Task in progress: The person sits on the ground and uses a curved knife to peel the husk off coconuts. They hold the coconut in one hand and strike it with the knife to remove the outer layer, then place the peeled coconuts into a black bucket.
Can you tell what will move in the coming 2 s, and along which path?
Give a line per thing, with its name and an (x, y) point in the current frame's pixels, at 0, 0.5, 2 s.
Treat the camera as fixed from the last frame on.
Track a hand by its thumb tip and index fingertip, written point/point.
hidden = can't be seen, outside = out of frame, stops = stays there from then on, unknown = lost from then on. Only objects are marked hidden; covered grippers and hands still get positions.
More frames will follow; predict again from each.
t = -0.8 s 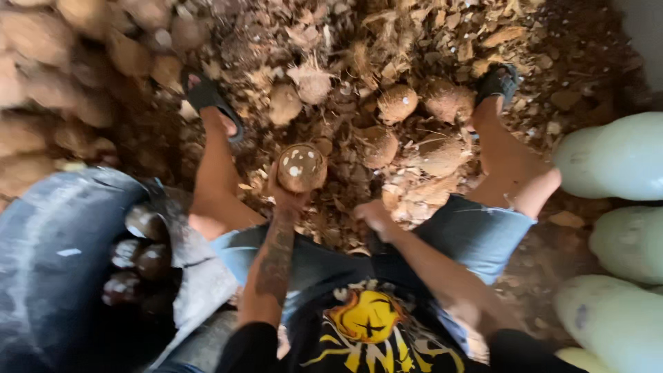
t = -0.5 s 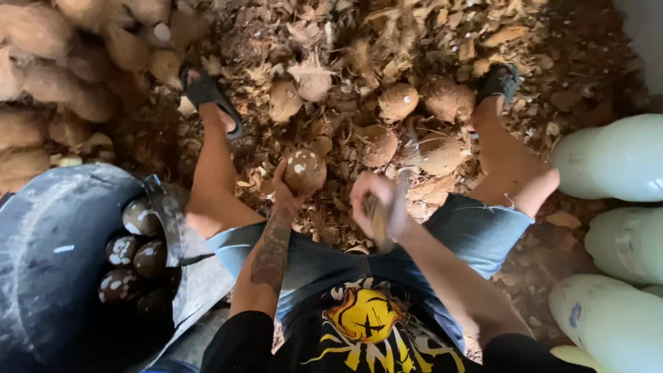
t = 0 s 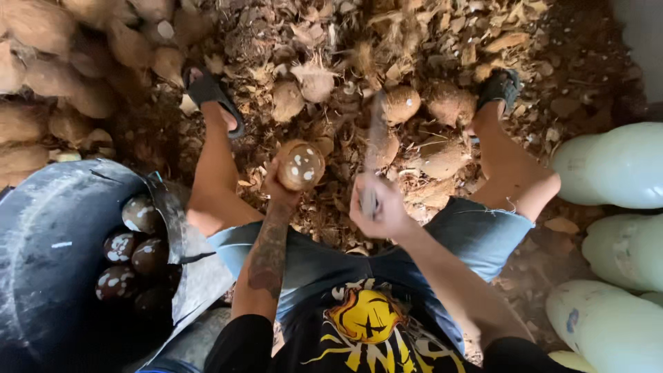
curved knife: (373, 155) (351, 148) (336, 157)
right hand: (351, 208)/(354, 201) (348, 210)/(350, 205) (350, 219)/(352, 222)

